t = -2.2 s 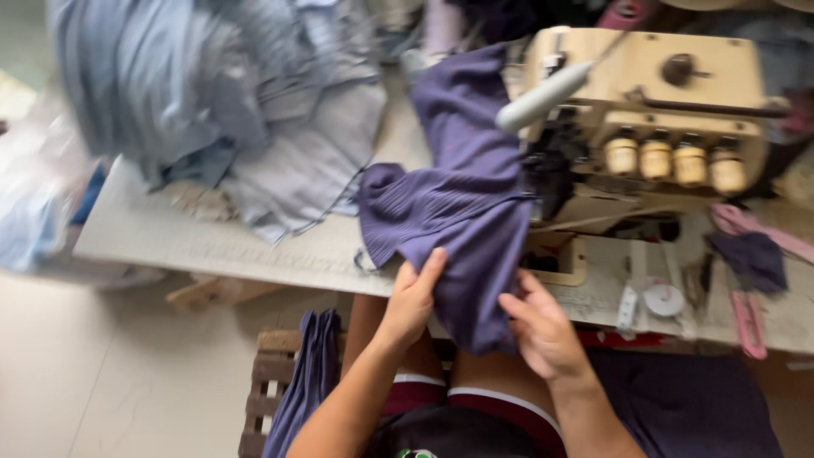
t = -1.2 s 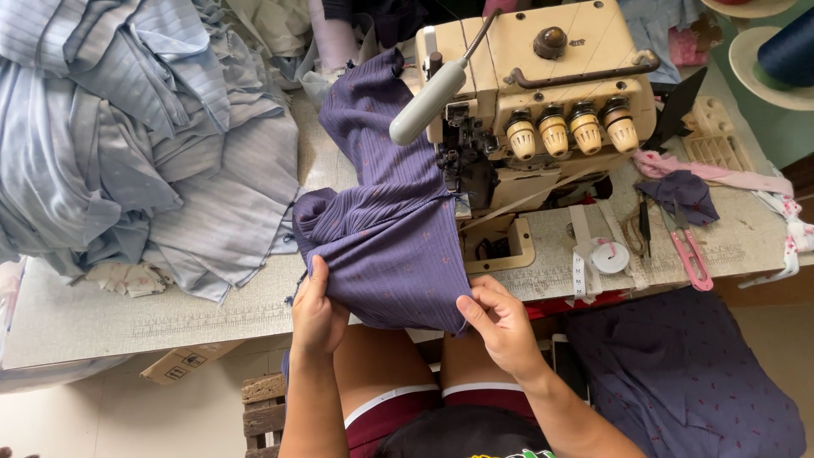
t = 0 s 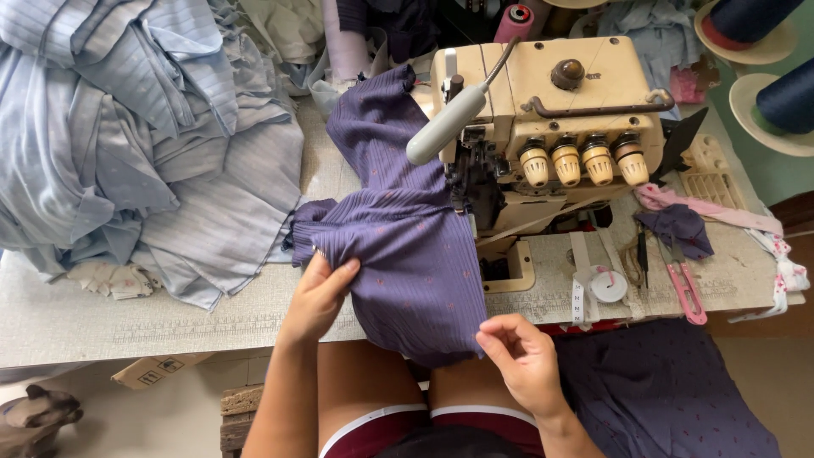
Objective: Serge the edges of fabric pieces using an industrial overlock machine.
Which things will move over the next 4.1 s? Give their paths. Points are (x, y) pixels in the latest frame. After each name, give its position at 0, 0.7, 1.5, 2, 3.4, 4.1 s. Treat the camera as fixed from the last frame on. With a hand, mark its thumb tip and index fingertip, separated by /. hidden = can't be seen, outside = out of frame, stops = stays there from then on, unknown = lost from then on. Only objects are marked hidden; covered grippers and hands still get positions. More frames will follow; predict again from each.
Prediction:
purple ribbed fabric piece: (401, 226) (400, 203) (406, 206) (403, 213) (407, 195) (403, 157)
left hand: (355, 263)/(358, 240) (390, 258)/(347, 232) (390, 323)/(409, 319) (375, 322)/(395, 319) (402, 273)/(385, 204) (389, 137)/(368, 63)
right hand: (480, 335)/(481, 330) (451, 288)/(479, 260) (456, 372)/(466, 363) (461, 381)/(470, 389) (470, 377)/(473, 373) (463, 245)/(461, 229)

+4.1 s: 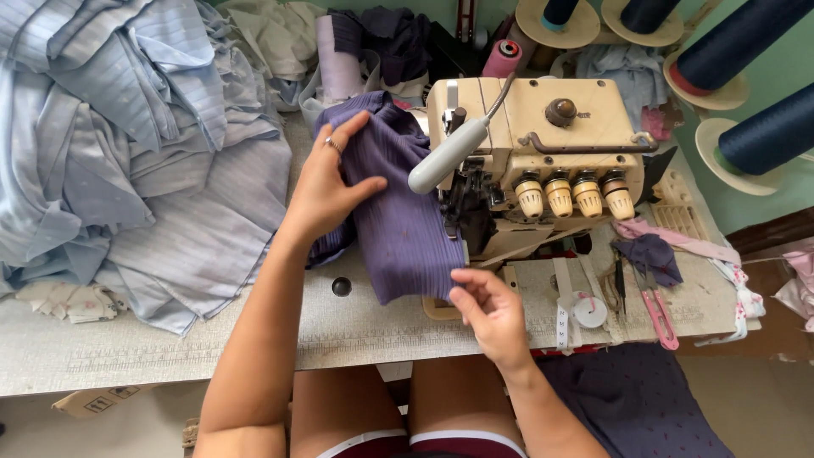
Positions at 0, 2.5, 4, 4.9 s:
purple ribbed fabric piece: (394, 204) hidden (279, 422) (279, 422)
purple fabric piece with red specks: (636, 405) (636, 405) (661, 426) outside
right hand: (453, 294)/(451, 277) (553, 378)/(563, 369) (580, 376)/(598, 361) (699, 433)/(703, 429)

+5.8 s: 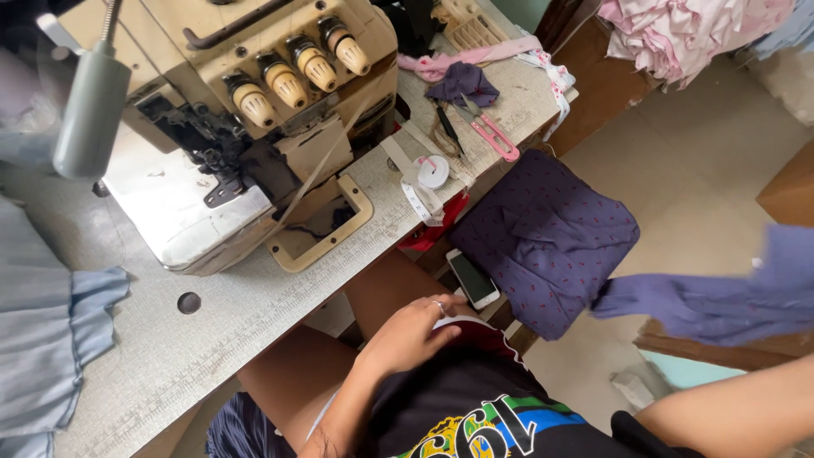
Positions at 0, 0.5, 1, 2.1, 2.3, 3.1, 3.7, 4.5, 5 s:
purple fabric piece with red specks: (534, 264) (359, 335) (321, 351) (352, 336) (342, 347) (336, 357) (325, 375) outside outside
left hand: (456, 330)/(459, 311) (384, 343)/(364, 330) (334, 324)/(314, 322) (340, 345)/(330, 316) (343, 329)/(329, 302) (327, 314)/(309, 311) (312, 329)/(310, 305) unknown

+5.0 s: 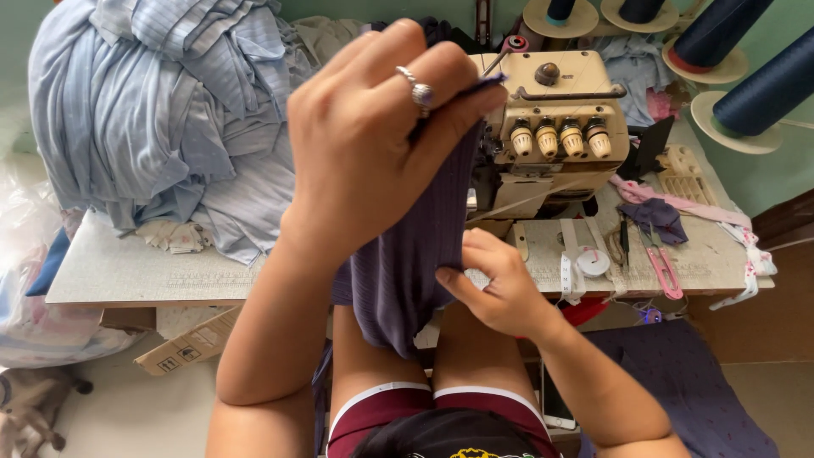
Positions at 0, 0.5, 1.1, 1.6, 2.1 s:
purple fabric piece with red specks: (413, 248) (384, 251) (431, 302) (421, 309) (369, 267)
left hand: (496, 78)/(456, 92) (235, 105)/(244, 115) (315, 213)/(323, 232) (287, 268)/(297, 275) (380, 134)/(373, 135)
right hand: (441, 268)/(442, 276) (510, 297)/(520, 285) (549, 302)/(557, 309) (543, 306)/(558, 312) (470, 349)/(463, 322)

